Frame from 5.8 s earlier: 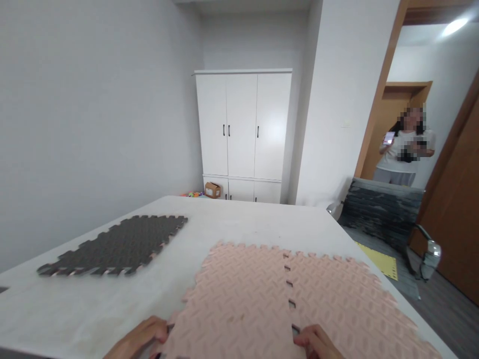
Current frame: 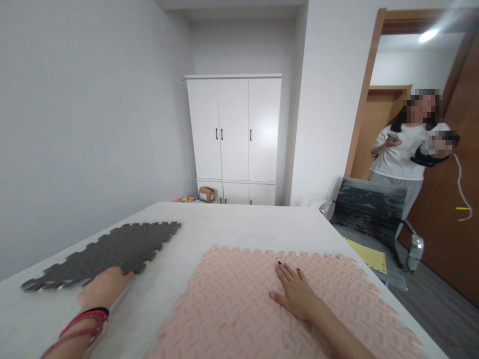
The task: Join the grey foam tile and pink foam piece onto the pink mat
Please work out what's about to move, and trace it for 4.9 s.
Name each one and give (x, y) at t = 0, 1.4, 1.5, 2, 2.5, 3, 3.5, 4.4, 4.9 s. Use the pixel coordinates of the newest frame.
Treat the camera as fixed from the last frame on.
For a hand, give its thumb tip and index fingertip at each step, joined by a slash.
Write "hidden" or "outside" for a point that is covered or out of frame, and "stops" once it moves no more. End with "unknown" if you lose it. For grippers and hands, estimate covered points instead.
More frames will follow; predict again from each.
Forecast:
grey foam tile: (116, 251) (244, 233) stops
left hand: (136, 267)/(123, 281) (208, 248)/(208, 248) (209, 248)/(209, 247) (215, 251)/(215, 249) (218, 260)/(225, 250) (226, 262)/(228, 254) (227, 262)/(231, 256) (216, 263)/(224, 251) (141, 268)/(131, 272)

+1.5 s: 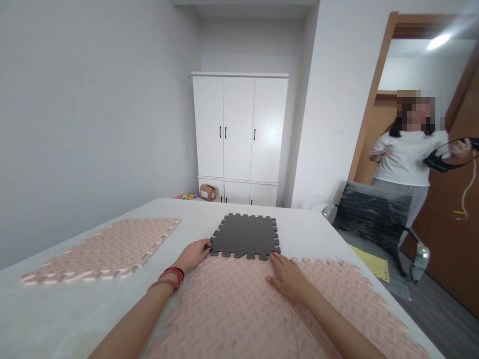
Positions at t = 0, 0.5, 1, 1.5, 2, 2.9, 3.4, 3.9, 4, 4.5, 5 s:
pink foam tile: (117, 246) (117, 246) (117, 246) (117, 246) (117, 246) (117, 246) (118, 247) (192, 213) (213, 202) (305, 234) (310, 237)
left hand: (211, 249)/(210, 248) (216, 253)/(216, 251) (219, 262)/(227, 252) (228, 264)/(230, 256) (229, 264)/(233, 259) (218, 266)/(226, 253) (139, 267)/(129, 270) unknown
right hand: (271, 279)/(271, 257) (265, 273)/(269, 256) (265, 273)/(272, 255) (265, 272)/(269, 257) (260, 269)/(252, 257) (259, 270)/(252, 258) (258, 270)/(251, 258) (263, 268)/(256, 255) (281, 244)/(276, 239) (345, 241)/(343, 240) (348, 250)/(346, 247)

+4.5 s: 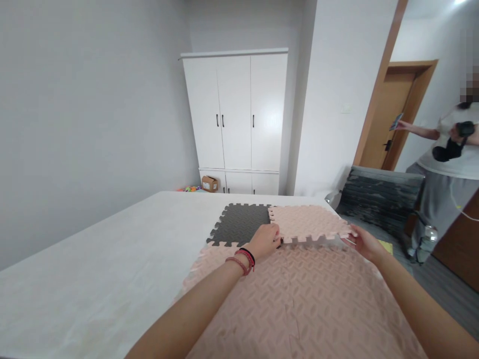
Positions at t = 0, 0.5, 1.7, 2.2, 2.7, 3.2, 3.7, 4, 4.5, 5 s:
left hand: (281, 239)/(278, 237) (283, 246)/(282, 246) (283, 247)/(292, 241) (287, 248)/(291, 248) unknown
right hand: (350, 227)/(348, 227) (352, 237)/(351, 234) (345, 239)/(346, 237) (345, 240)/(346, 237) (311, 248)/(303, 246) (314, 251)/(303, 246) (311, 249)/(304, 249) (311, 248)/(308, 251) (316, 250)/(305, 246) (315, 248)/(304, 241)

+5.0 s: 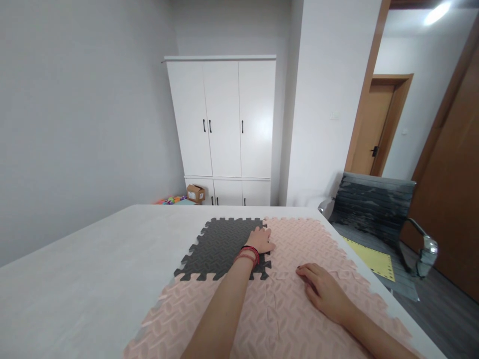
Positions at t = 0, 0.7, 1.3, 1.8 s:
left hand: (273, 246)/(269, 237) (276, 243)/(273, 232) (273, 239)/(270, 232) (272, 235)/(270, 228)

